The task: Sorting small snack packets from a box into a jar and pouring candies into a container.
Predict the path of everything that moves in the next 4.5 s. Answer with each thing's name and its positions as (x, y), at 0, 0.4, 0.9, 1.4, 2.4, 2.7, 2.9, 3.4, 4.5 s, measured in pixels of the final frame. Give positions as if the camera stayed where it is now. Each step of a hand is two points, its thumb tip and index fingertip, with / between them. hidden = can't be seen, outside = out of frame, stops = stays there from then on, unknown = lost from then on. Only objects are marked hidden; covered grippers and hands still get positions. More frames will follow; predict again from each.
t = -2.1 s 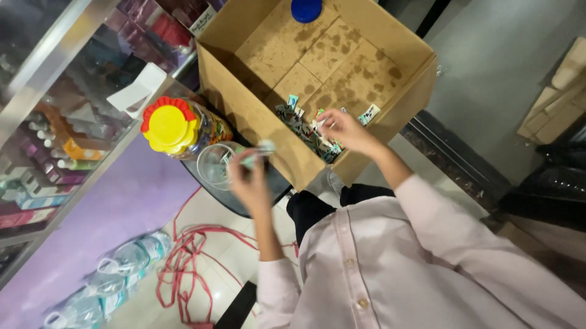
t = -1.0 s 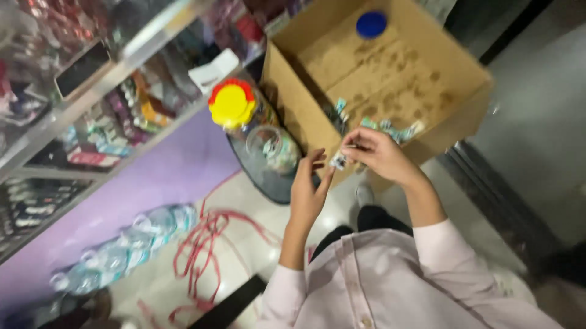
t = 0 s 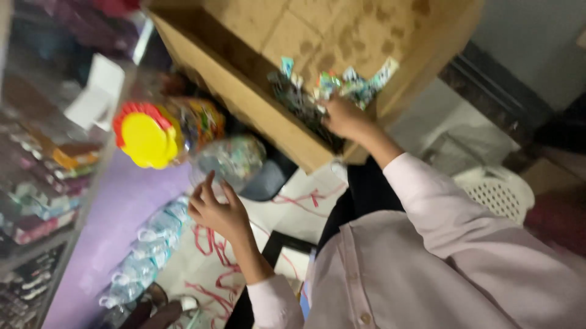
white cow-print packet: hidden hidden (350, 102) (325, 105) (287, 131) (290, 121) (288, 130) (169, 204) hidden
white cow-print packet: hidden hidden hidden hidden hidden (321, 86) (324, 95) (328, 57) (214, 170)
left hand: (223, 183)/(212, 175) (294, 139)/(289, 128) (366, 103)/(350, 82) (321, 102)/(320, 104) (278, 126)/(278, 126) (282, 123)/(283, 123) (278, 138)/(277, 134) (171, 208)/(161, 212) (229, 166)/(218, 162)
right hand: (322, 115)/(317, 100) (337, 134)/(328, 123) (360, 106)/(354, 76) (348, 89)/(356, 69) (334, 102)/(329, 94) (321, 94)/(318, 81) (328, 100)/(320, 86) (334, 56)/(336, 62) (324, 73)/(316, 69)

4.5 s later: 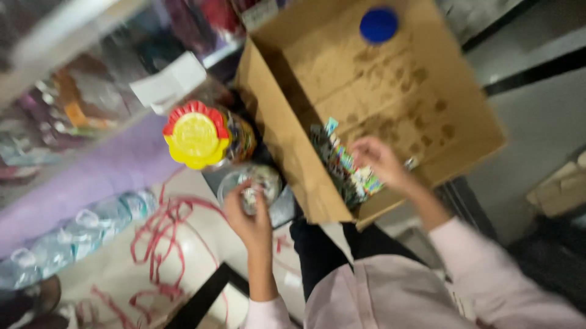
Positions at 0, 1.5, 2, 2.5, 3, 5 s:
teal snack packet: hidden hidden hidden (323, 163) (260, 204) hidden
white and teal cow-print packet: hidden hidden hidden (335, 142) (365, 165) (232, 205)
left hand: (264, 195)/(256, 188) (241, 208)/(242, 206) (238, 206)/(242, 199) (322, 178)/(302, 164) (260, 213)/(249, 207) (238, 218)/(233, 208)
right hand: (359, 154)/(353, 148) (305, 148)/(305, 136) (313, 138)/(307, 128) (324, 150)/(315, 139) (364, 161)/(364, 140) unknown

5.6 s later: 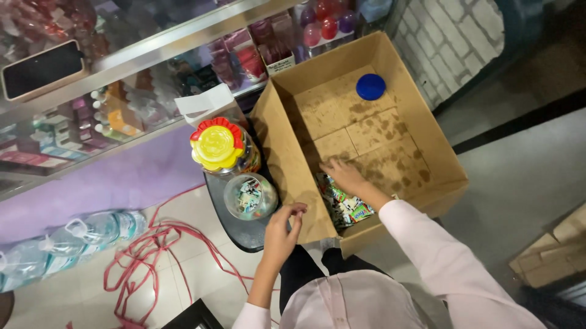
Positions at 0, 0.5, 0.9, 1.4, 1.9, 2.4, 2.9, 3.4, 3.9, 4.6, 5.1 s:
green snack packet: hidden hidden (337, 205) (235, 209) (236, 198) hidden hidden hidden hidden hidden hidden
white cow-print packet: hidden hidden hidden (327, 190) (307, 196) (242, 193) hidden hidden hidden hidden hidden
green snack packet: hidden hidden hidden hidden hidden hidden hidden (332, 193) (307, 195) (245, 197) hidden
green snack packet: hidden hidden hidden hidden hidden hidden hidden hidden (346, 188) (332, 179) (271, 185)
left hand: (300, 215)/(301, 209) (314, 207)/(316, 199) (333, 200)/(326, 191) (249, 197)/(245, 194) (307, 208)/(298, 195) (241, 206)/(229, 197) (303, 206)/(300, 194) (326, 200)/(320, 197) (303, 200)/(298, 198) (267, 204)/(254, 192) (273, 200)/(265, 197)
right hand: (336, 178)/(325, 167) (344, 193)/(335, 182) (343, 211)/(342, 204) (330, 195)/(325, 188) (318, 192)/(317, 183) (342, 192)/(336, 181) (344, 194)/(344, 187) (343, 194)/(339, 188) (352, 188)/(347, 173) (333, 185)/(330, 175) (341, 184)/(341, 172)

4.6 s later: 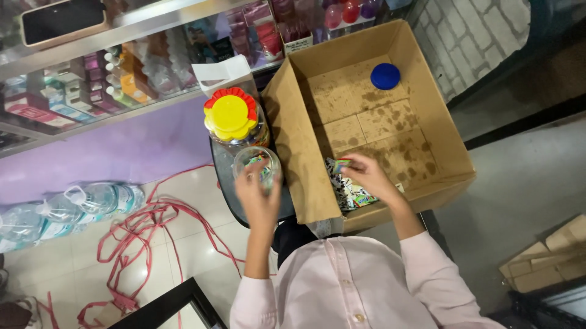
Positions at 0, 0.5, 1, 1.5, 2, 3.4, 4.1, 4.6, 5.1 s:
green snack packet: (342, 165) (282, 161) (260, 159) (260, 159) hidden hidden hidden hidden hidden
white cow-print packet: hidden hidden hidden hidden (339, 180) (334, 168) (260, 161) stops
green snack packet: hidden hidden hidden hidden hidden hidden hidden (339, 177) (308, 168)
left hand: (278, 177)/(267, 163) (283, 176)/(276, 171) (266, 177)/(260, 167) (306, 180)/(306, 171) (329, 177)/(330, 169) (324, 175)/(319, 162) (267, 168)/(259, 156) (341, 179)/(332, 165) (312, 172)/(308, 175)
right hand: (343, 170)/(341, 161) (350, 171)/(352, 160) (342, 188)/(326, 169) (339, 188)/(335, 169) (343, 186)/(339, 174) (344, 167)/(343, 157) (340, 188)/(339, 182) (351, 177)/(342, 176) (346, 198)/(341, 188)

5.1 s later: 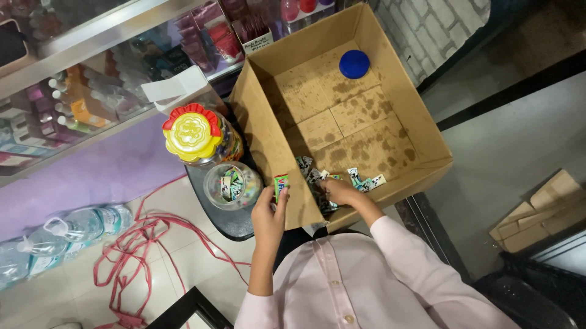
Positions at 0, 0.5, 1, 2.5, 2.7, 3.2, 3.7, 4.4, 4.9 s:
green snack packet: (281, 186) (271, 187) (233, 185) hidden hidden hidden hidden hidden hidden
white cow-print packet: (322, 175) (329, 178) (323, 181) (302, 189) (231, 187) hidden hidden hidden hidden
green snack packet: hidden hidden hidden hidden hidden hidden (307, 184) (235, 179) (241, 180)
white cow-print packet: hidden hidden hidden hidden hidden hidden hidden (331, 183) (310, 183)
left hand: (286, 190)/(283, 192) (274, 191)/(270, 189) (269, 197)/(254, 183) (301, 199)/(293, 190) (238, 194)/(228, 187) (268, 197)/(262, 186) (305, 190)/(302, 181) (236, 190)/(230, 182) (314, 196)/(305, 183)
right hand: (330, 197)/(323, 188) (333, 179)/(334, 178) (330, 174)/(330, 173) (324, 183)/(316, 174) (335, 171)/(335, 162) (348, 190)/(346, 187) (331, 178)/(325, 166) (335, 187)/(329, 171) (318, 184)/(312, 173)

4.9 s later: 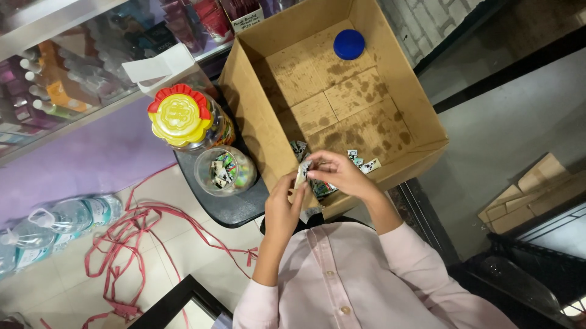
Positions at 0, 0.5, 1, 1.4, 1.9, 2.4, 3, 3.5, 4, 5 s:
white cow-print packet: (303, 173) (223, 175) (223, 172) hidden hidden hidden hidden hidden hidden hidden
green snack packet: hidden hidden (312, 177) (289, 178) (265, 176) (227, 164) (227, 164) (227, 164) (227, 164) hidden
white cow-print packet: hidden hidden hidden (326, 171) (310, 165) (320, 154) (228, 177) (228, 177) (229, 177) hidden
pale green cow-print packet: hidden hidden hidden hidden hidden hidden hidden (317, 188) (313, 178) (225, 170)
left hand: (306, 187)/(298, 173) (224, 186)/(215, 177) (309, 188)/(303, 173) (291, 183)/(288, 176) (267, 180)/(262, 174) (251, 181)/(226, 168) (230, 182)/(219, 175) (256, 181)/(246, 169) (312, 188)/(306, 182) (234, 187)/(208, 175)
right hand: (311, 174)/(305, 163) (326, 194)/(326, 191) (328, 175)/(321, 177) (329, 175)/(321, 164) (319, 173)/(320, 173) (328, 167)/(327, 166) (323, 175)/(319, 168) (325, 194)/(320, 187) (317, 188)/(312, 169) (326, 167)/(323, 164)

